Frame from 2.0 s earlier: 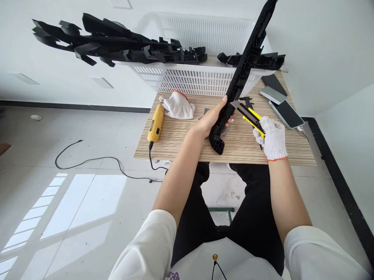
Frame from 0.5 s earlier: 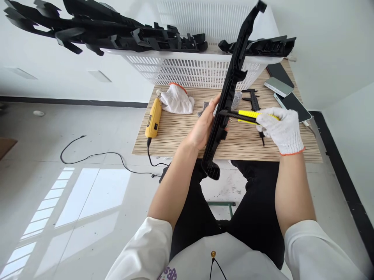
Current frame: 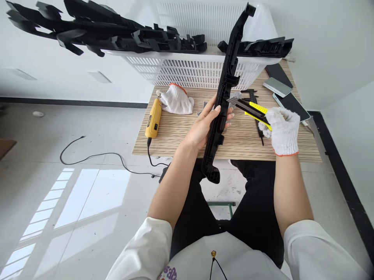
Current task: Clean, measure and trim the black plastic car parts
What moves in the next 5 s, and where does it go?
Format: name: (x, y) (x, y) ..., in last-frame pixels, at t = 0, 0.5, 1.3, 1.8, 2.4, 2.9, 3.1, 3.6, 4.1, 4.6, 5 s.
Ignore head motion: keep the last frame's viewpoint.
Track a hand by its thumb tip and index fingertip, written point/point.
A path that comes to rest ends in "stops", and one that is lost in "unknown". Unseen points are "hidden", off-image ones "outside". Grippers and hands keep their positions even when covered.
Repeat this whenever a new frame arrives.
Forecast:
long black plastic car part: (224, 97) (223, 102) (215, 112) (213, 113) (211, 117) (211, 127) (211, 132) (210, 131) (213, 133) (212, 140) (214, 145)
yellow and black utility knife: (252, 110) (241, 128) (238, 128) (237, 124) (249, 118) (231, 124) (230, 127) (231, 130) (232, 128) (243, 124) (243, 123)
left hand: (221, 106)/(220, 92) (223, 101)/(218, 108) (220, 108)/(212, 85) (216, 105)/(205, 83) (216, 107)/(204, 85) (216, 111)/(206, 86) (215, 112)/(206, 85) (211, 111)/(209, 88) (215, 106)/(217, 94) (224, 109)/(225, 116) (225, 107)/(227, 111)
right hand: (263, 111)/(266, 117) (249, 127)/(252, 128) (247, 126)/(248, 127) (244, 124)/(247, 129) (257, 118)/(261, 123) (240, 121)/(241, 129) (239, 123)/(241, 131) (238, 126)/(241, 131) (239, 125)/(242, 131) (248, 121)/(253, 130) (251, 123)/(252, 126)

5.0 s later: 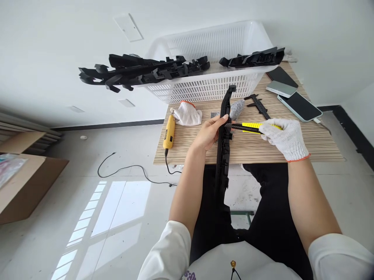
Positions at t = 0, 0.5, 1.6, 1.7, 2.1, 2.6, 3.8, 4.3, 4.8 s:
long black plastic car part: (223, 151) (232, 153) (238, 171) (238, 171) (232, 171) (231, 164) (231, 168) stops
yellow and black utility knife: (249, 127) (251, 129) (242, 132) (242, 132) (241, 132) (243, 131) (239, 134) (239, 134) hidden
left hand: (229, 115)/(232, 118) (234, 111)/(237, 109) unknown
right hand: (256, 127)/(258, 129) (257, 126)/(260, 130) (250, 130)/(253, 135) (251, 130)/(252, 136) (249, 131)/(251, 135) (250, 127)/(253, 134) (245, 129)/(251, 138) (247, 130)/(250, 137) (250, 137)/(252, 137)

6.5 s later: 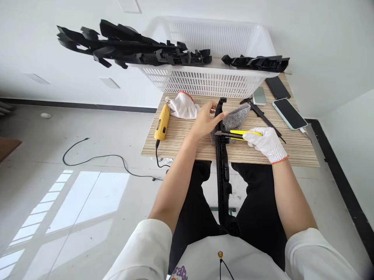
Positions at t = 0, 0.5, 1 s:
long black plastic car part: (222, 162) (220, 169) (220, 169)

